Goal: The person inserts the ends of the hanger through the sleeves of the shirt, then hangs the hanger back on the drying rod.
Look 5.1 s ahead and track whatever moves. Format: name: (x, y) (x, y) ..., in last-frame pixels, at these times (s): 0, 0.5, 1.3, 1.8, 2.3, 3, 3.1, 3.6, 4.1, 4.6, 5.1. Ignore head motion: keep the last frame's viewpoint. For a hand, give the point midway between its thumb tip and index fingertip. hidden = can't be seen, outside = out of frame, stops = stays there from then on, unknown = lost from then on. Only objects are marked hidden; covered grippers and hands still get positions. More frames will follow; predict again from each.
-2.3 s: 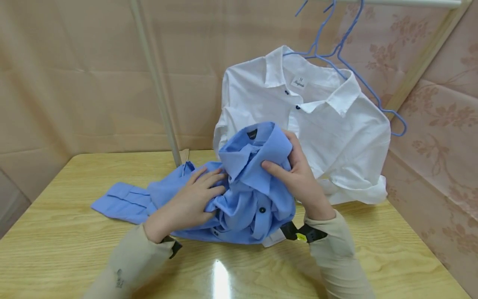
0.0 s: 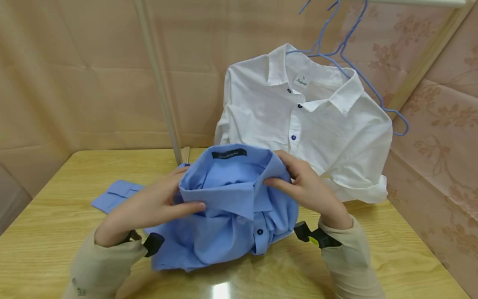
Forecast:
left hand: (209, 188) (205, 169) (198, 153) (201, 163) (199, 160) (201, 163) (201, 164) (203, 165) stops
right hand: (264, 171) (273, 162) (277, 156) (272, 163) (276, 158) (303, 150) (316, 140) (378, 88) (366, 78) (362, 69) unknown

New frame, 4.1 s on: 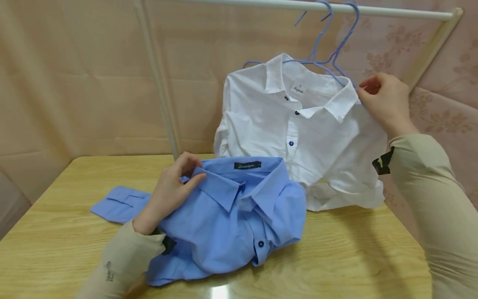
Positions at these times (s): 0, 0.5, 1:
right hand: (360, 86) (356, 76) unknown

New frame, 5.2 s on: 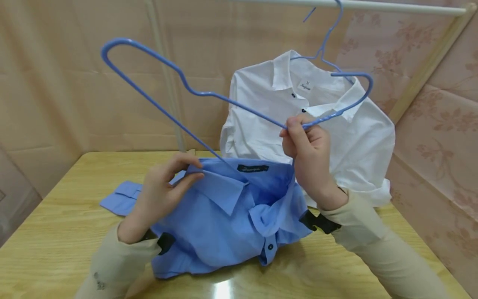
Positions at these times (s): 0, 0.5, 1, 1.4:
left hand: (202, 172) (194, 175) (188, 172) (177, 165)
right hand: (288, 126) (287, 126) (280, 134) (290, 128)

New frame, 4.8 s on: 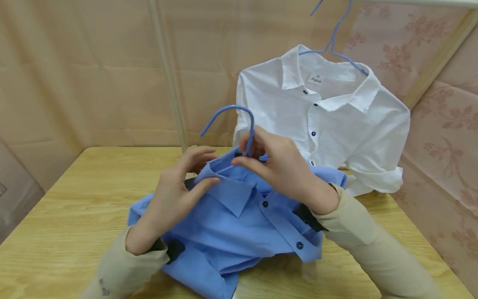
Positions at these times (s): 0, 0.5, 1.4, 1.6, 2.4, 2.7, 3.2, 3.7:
light blue button-up shirt: (235, 226) (233, 226) (232, 219) (233, 218) (238, 215) (239, 209) (238, 200) hidden
blue wire hanger: (246, 155) (246, 159) (241, 153) (241, 154) (251, 146) (255, 140) (249, 135) hidden
left hand: (218, 168) (214, 179) (206, 172) (206, 170) (201, 166) (193, 159) (190, 150) unknown
right hand: (239, 158) (261, 145) (284, 153) (278, 161) (277, 166) (282, 161) (295, 169) unknown

